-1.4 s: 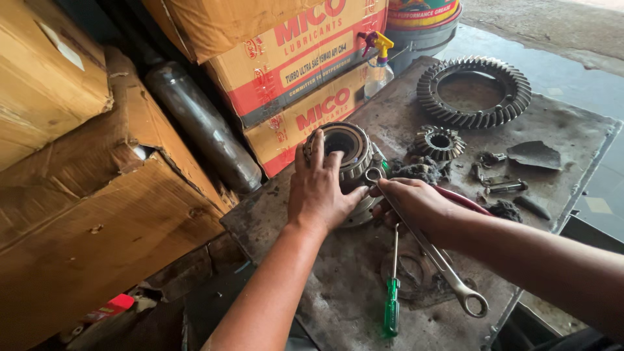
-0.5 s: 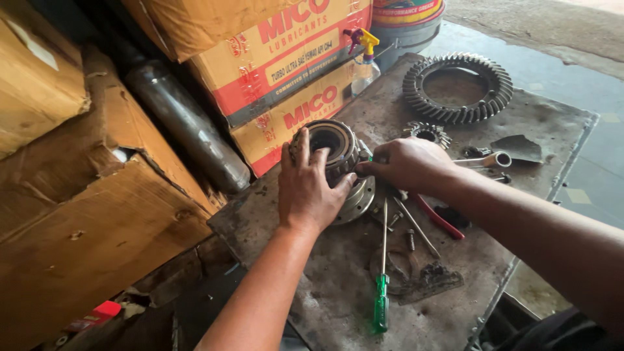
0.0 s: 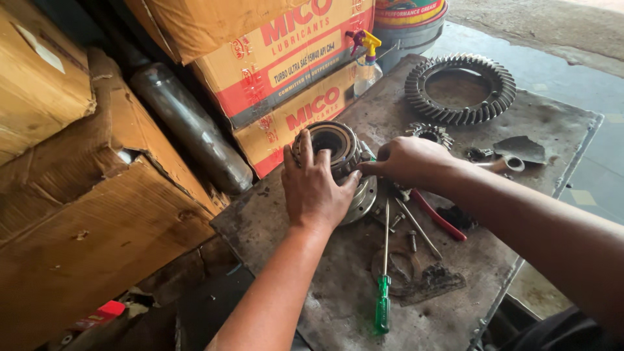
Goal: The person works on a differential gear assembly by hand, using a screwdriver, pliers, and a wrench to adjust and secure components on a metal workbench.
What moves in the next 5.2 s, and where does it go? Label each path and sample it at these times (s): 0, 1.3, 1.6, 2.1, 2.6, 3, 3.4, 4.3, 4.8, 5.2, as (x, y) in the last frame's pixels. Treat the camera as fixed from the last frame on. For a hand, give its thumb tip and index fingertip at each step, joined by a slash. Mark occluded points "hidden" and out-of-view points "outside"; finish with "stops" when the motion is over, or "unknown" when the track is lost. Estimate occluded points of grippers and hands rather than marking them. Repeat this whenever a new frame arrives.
long steel double-ended ring wrench: (439, 167) (407, 241) (412, 240) (421, 219) (449, 161) (438, 153) (434, 136) (436, 166) (425, 227) (434, 190)
left hand: (356, 175)/(325, 150) (351, 191)/(323, 150) (352, 192)/(324, 146) (349, 172)/(323, 146) (360, 168)/(326, 143) stops
right hand: (360, 171)/(388, 177) (372, 188)/(359, 195) (376, 186)/(364, 196) (378, 165)/(372, 177) (379, 168)/(395, 169) (370, 156)/(390, 158) (362, 160)/(380, 153) (378, 177)/(389, 175) (363, 183)/(370, 199) (372, 173)/(380, 181)

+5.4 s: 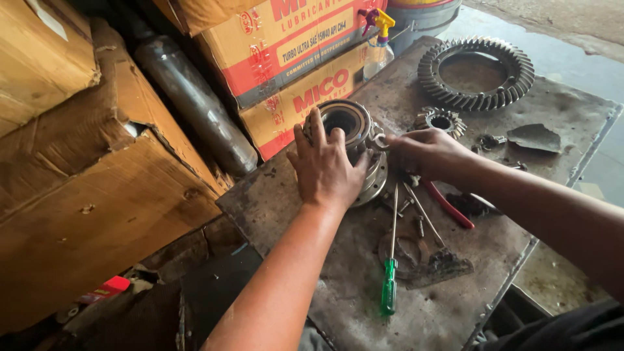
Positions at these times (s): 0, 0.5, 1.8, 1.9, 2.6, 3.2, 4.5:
long steel double-ended ring wrench: (447, 180) (456, 139) (427, 215) (425, 216) (457, 145) (465, 151) (453, 143)
left hand: (367, 156)/(336, 134) (365, 159)/(336, 134) (363, 177)/(340, 131) stops
right hand: (390, 138)/(391, 159) (380, 150)/(389, 149) (389, 151)/(384, 171) (388, 153)/(384, 171) (383, 141)/(396, 148) (377, 149)/(389, 149) (380, 148)/(387, 151)

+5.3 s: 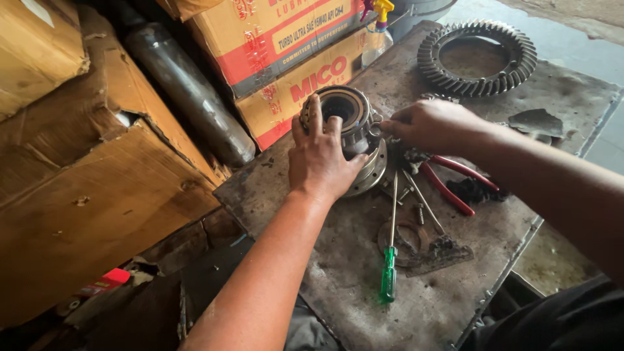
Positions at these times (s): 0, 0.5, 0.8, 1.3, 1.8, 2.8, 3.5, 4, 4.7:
long steel double-ended ring wrench: (460, 135) (451, 112) (451, 123) (452, 153) (418, 201) (458, 121) (446, 176) (412, 216) (461, 142)
right hand: (381, 127)/(391, 133) (379, 130)/(388, 127) (377, 129)/(388, 127) (378, 130)/(390, 146) (384, 141)/(375, 160) (388, 129)/(400, 132) (382, 151)/(391, 163) (375, 154)/(367, 163) (383, 141)/(398, 157)

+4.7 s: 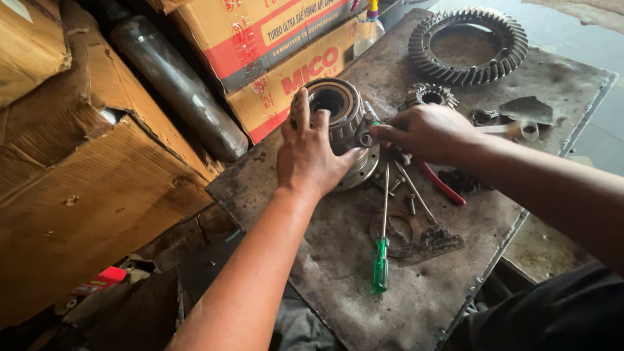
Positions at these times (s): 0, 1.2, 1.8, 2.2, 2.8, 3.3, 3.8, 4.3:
long steel double-ended ring wrench: (450, 134) (439, 102) (440, 110) (407, 204) (419, 185) (447, 110) (429, 101) (437, 107)
left hand: (358, 153)/(321, 109) (349, 164)/(328, 105) (351, 164)/(324, 111) (352, 162)/(323, 110) (353, 156)/(322, 105) (357, 155)/(324, 104) (356, 152)/(323, 104) (362, 147)/(324, 102)
right hand: (372, 134)/(388, 150) (363, 132)/(380, 124) (381, 140)/(402, 126) (371, 165)/(365, 174) (369, 129)/(367, 151) (368, 120)/(382, 128) (366, 119)/(376, 121) (366, 123)/(380, 118)

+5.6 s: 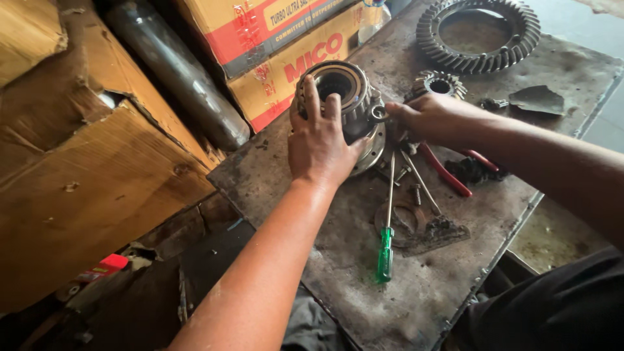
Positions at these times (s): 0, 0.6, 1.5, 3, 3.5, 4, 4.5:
long steel double-ended ring wrench: (452, 134) (426, 176) (444, 148) (442, 151) (444, 142) (441, 139) (442, 148)
right hand: (385, 104)/(400, 135) (381, 113)/(383, 139) (370, 122)/(376, 101) (368, 117)/(384, 107) (374, 123)/(377, 105) (376, 123)/(377, 111) (373, 119)/(373, 104)

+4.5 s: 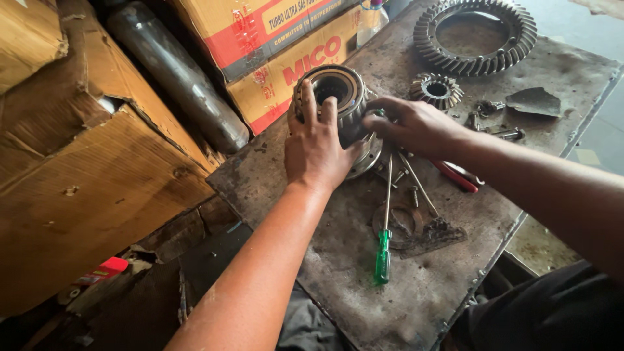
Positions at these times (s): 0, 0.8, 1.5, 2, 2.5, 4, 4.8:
long steel double-ended ring wrench: (439, 151) (449, 112) (452, 117) (441, 168) (453, 125) (462, 118) (455, 108)
right hand: (370, 123)/(371, 108) (367, 118)/(372, 111) (371, 113)/(394, 124) (373, 114)/(380, 143) (376, 115)/(384, 129) (388, 111)/(398, 122) (382, 114)/(399, 117)

